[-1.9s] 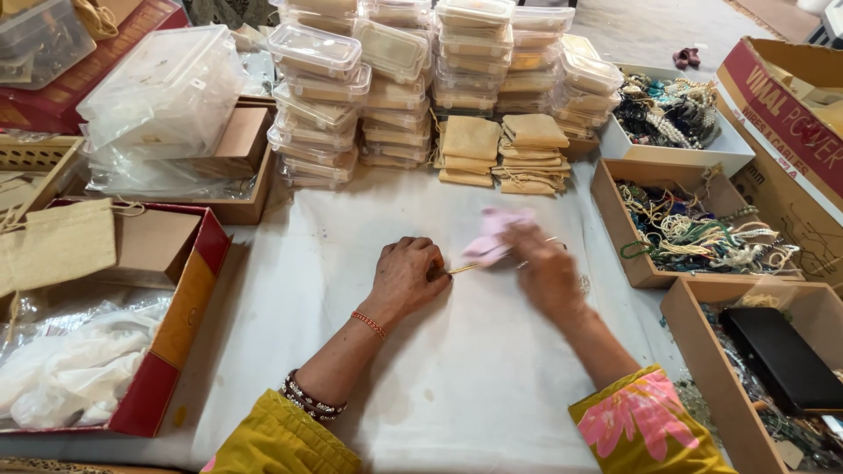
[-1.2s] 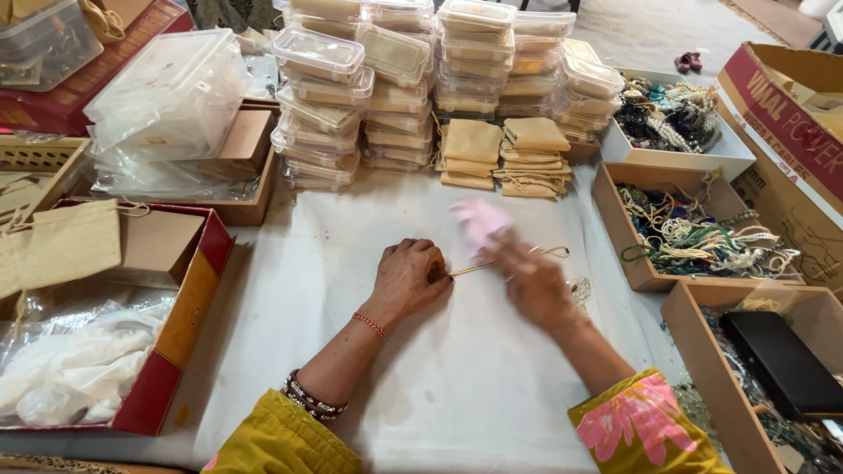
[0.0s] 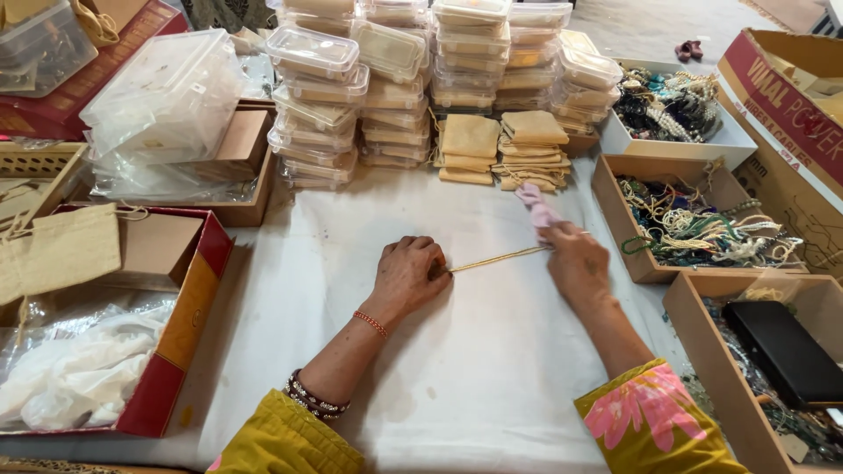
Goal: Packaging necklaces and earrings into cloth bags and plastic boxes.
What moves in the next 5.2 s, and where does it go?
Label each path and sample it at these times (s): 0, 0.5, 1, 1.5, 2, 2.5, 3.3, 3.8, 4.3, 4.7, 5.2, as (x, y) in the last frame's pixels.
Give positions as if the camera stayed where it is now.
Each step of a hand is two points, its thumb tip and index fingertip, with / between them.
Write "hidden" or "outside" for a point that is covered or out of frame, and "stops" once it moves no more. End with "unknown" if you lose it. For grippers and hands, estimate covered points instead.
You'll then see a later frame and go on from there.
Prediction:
pink polishing cloth: (537, 211) (514, 216) (470, 248) (501, 268) (503, 261) (462, 273) (510, 255) (469, 270) (466, 258) (535, 252) (473, 253)
gold chain necklace: (501, 258) (489, 254) (527, 239) (479, 257) (471, 259) (514, 250) (476, 257) (519, 249) (528, 246) (488, 259) (530, 247)
left hand: (445, 277)/(437, 270) (443, 275)/(436, 270) (474, 274)/(466, 257) (462, 276)/(460, 262) (438, 270)/(437, 267) (441, 269)/(438, 263) (436, 272)/(436, 266) (435, 274)/(435, 266) (439, 271)/(437, 266) (444, 274)/(438, 270) (440, 277)/(437, 271)
right hand: (566, 251)/(544, 233) (548, 256)/(524, 245) (484, 269)/(475, 247) (505, 249)/(494, 224) (525, 261)/(494, 244) (482, 288)/(451, 267) (536, 262)/(503, 242) (502, 280)/(466, 266) (509, 266)/(481, 235) (557, 255)/(530, 239) (494, 270)/(478, 257)

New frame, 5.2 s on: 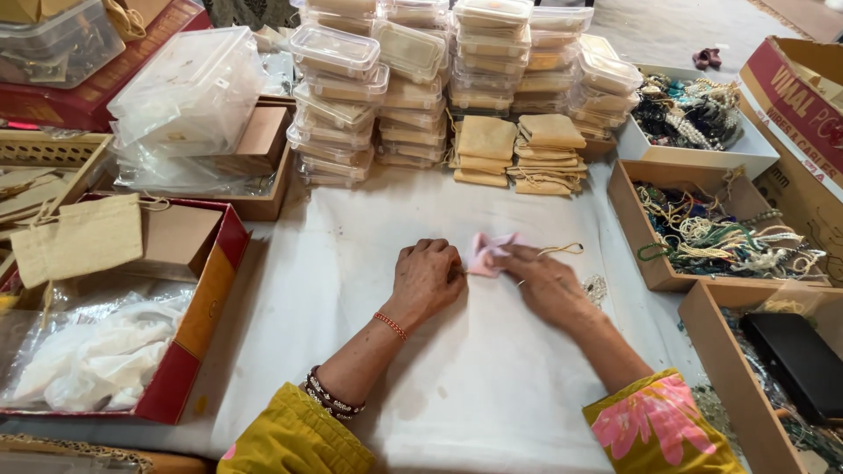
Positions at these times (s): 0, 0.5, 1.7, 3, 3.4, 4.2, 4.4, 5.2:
pink polishing cloth: (489, 254) (485, 259) (589, 227) (572, 224) (500, 228) (544, 220) (526, 214) (481, 239)
gold chain necklace: (547, 250) (547, 256) (520, 257) (496, 249) (482, 264) (506, 260) (504, 263) (543, 247)
left hand: (455, 278)/(453, 272) (458, 282)/(456, 270) (454, 272)/(456, 265) (445, 264)/(435, 258) (460, 281)/(456, 276) (454, 280)/(451, 276) (458, 280)/(452, 275) (482, 273)/(471, 237)
right hand: (509, 272)/(493, 259) (530, 276)/(488, 250) (599, 241)/(594, 216) (587, 236)/(576, 213) (508, 271)/(498, 256) (560, 253)/(543, 244) (556, 256)/(534, 234) (511, 274)/(494, 255)

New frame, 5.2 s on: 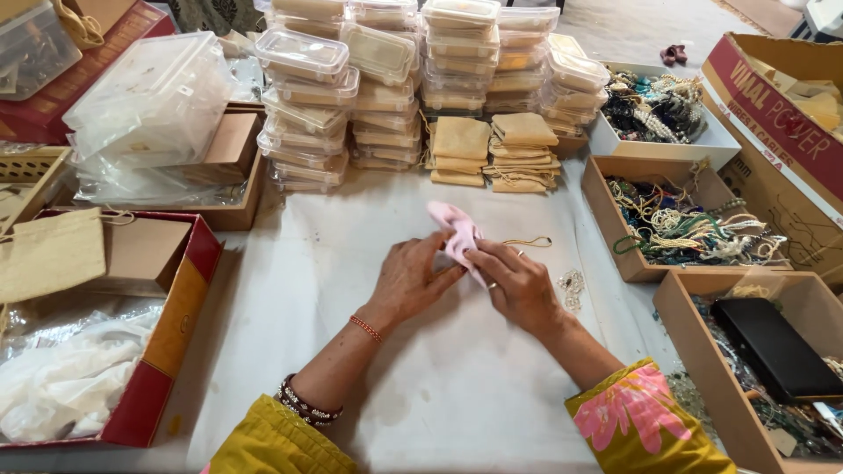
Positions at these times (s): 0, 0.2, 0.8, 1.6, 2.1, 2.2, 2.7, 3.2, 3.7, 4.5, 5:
pink polishing cloth: (458, 237) (477, 265) (506, 241) (505, 231) (535, 225) (527, 226) (515, 225) (476, 245) (492, 238) (483, 236) (490, 227)
gold chain necklace: (519, 242) (522, 241) (472, 257) (472, 258) (483, 252) (480, 252) (475, 251) (460, 256) (458, 263) (460, 263) (469, 260)
left hand: (461, 270)/(449, 235) (464, 259)/(478, 265) (433, 278)/(434, 272) (423, 270)/(421, 261) (426, 271)/(421, 263) (429, 272)/(421, 263) (429, 268)/(422, 263) (431, 265)/(427, 264) (438, 274)/(432, 268) stops
right hand: (489, 271)/(471, 252) (467, 287)/(466, 251) (507, 241)/(505, 211) (504, 261)/(496, 228) (530, 250)/(522, 234) (523, 253)/(515, 229) (523, 253)/(510, 236) (489, 270)/(474, 253) (485, 268)/(468, 245) (505, 277)/(471, 258) (502, 264)/(481, 235)

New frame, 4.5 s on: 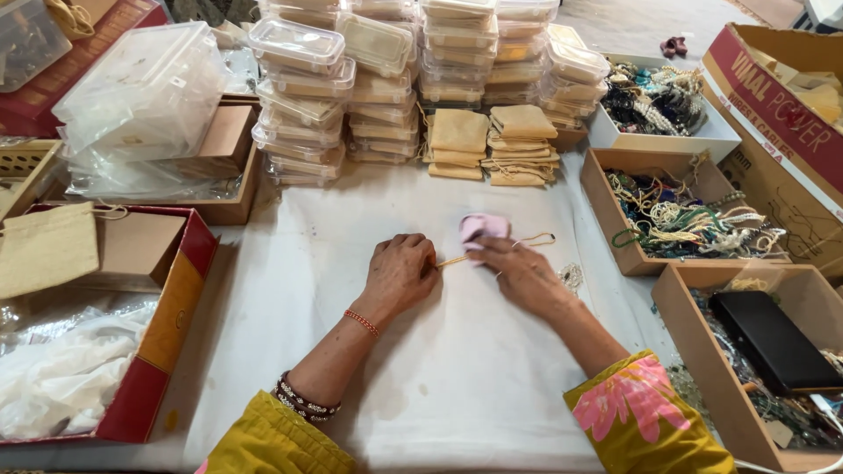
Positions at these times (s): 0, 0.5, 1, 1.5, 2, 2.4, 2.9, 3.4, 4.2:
pink polishing cloth: (483, 230) (491, 221) (539, 218) (492, 226) (464, 239) (541, 218) (502, 227) (463, 240) (566, 232)
gold chain necklace: (460, 258) (469, 254) (482, 250) (468, 249) (507, 237) (482, 248) (469, 252) (514, 237) (517, 235)
left hand: (431, 272)/(427, 266) (432, 267)/(430, 261) (431, 267)/(428, 264) (429, 267)/(427, 265) (430, 265)/(430, 262) (428, 266)/(428, 266) (430, 269)/(428, 267) (431, 264)/(430, 261) (447, 270)/(462, 263)
right hand: (506, 272)/(471, 253) (503, 259)/(481, 229) (532, 258)/(521, 228) (506, 259)/(485, 245) (485, 280)/(454, 263) (541, 244)/(526, 231) (514, 254)/(498, 244) (469, 284)/(453, 269) (466, 282)/(464, 258)

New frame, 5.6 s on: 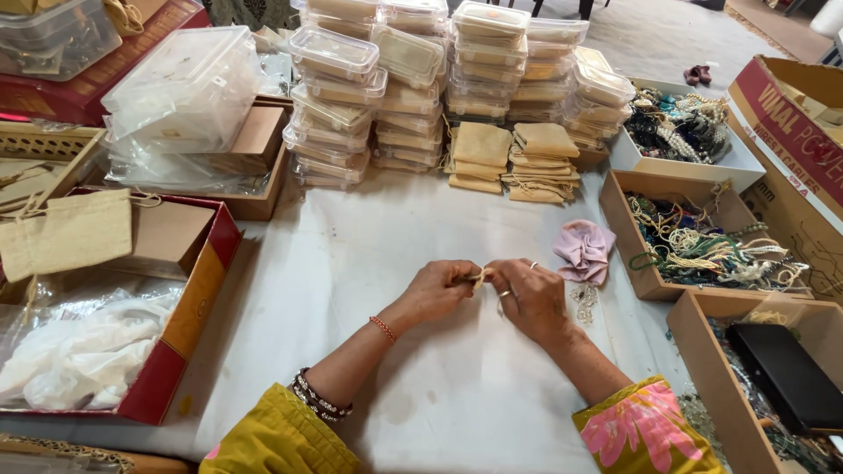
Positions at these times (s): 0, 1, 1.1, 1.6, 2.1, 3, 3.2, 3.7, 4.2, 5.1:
gold chain necklace: (482, 274) (478, 268) (500, 263) (489, 261) (476, 252) (484, 274) (484, 276) (488, 278) (483, 277) (477, 276)
left hand: (470, 287)/(479, 287) (469, 271)/(470, 271) (479, 276)/(478, 283) (483, 267)/(498, 271) (468, 258)/(485, 252) (472, 277)/(482, 282) (475, 278)/(482, 283) (477, 275)/(482, 281) (472, 272)/(478, 279) (467, 263)/(469, 267)
right hand: (487, 277)/(492, 272) (483, 281)/(490, 277) (495, 268)/(500, 265) (503, 262)/(502, 262) (490, 272)/(492, 266) (482, 283)/(479, 260) (482, 284)/(479, 263) (482, 283)/(481, 262) (479, 280)/(482, 260) (476, 287)/(486, 275)

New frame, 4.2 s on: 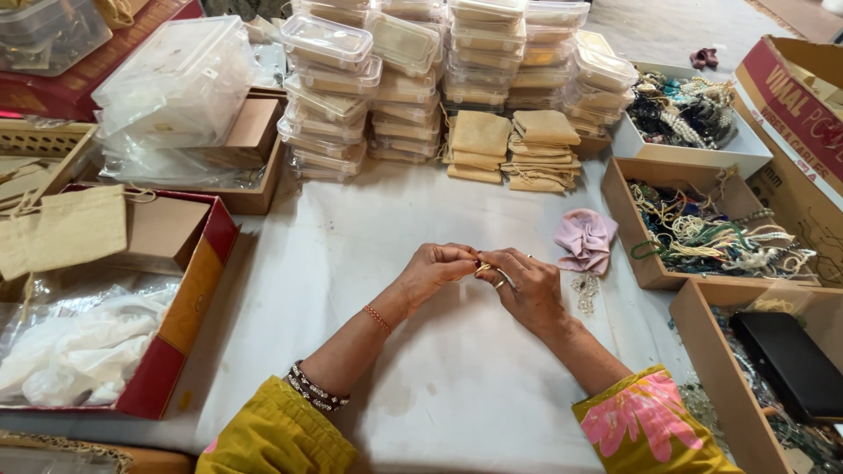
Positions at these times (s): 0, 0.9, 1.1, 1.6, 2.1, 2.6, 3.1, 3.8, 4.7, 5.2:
pink polishing cloth: (585, 241) (585, 241) (585, 241) (585, 241) (585, 241) (585, 237) (499, 197) stops
gold chain necklace: (483, 269) (478, 268) (484, 261) (498, 257) (503, 262) (503, 262) (503, 262) (503, 262) (535, 269) (552, 272)
silver beaded necklace: (585, 291) (585, 291) (585, 291) (585, 291) (585, 291) (585, 291) (585, 291) (574, 285) (471, 274) (466, 278)
left hand: (472, 264)/(478, 271) (467, 255)/(469, 259) (472, 263)/(470, 261) (469, 289)/(475, 267) (470, 292)/(475, 272) (470, 291)/(474, 273) (470, 291)/(475, 273) (469, 291)/(476, 273) (469, 249)/(467, 250) (465, 246)/(462, 255)
right hand: (479, 272)/(482, 252) (476, 279)/(487, 267) (482, 266)/(491, 259) (500, 260)/(518, 252) (518, 249)/(526, 251) (582, 247)/(608, 216) (573, 241)/(585, 244) (575, 283)/(556, 266) (493, 273)/(482, 246) (557, 252)/(554, 250)

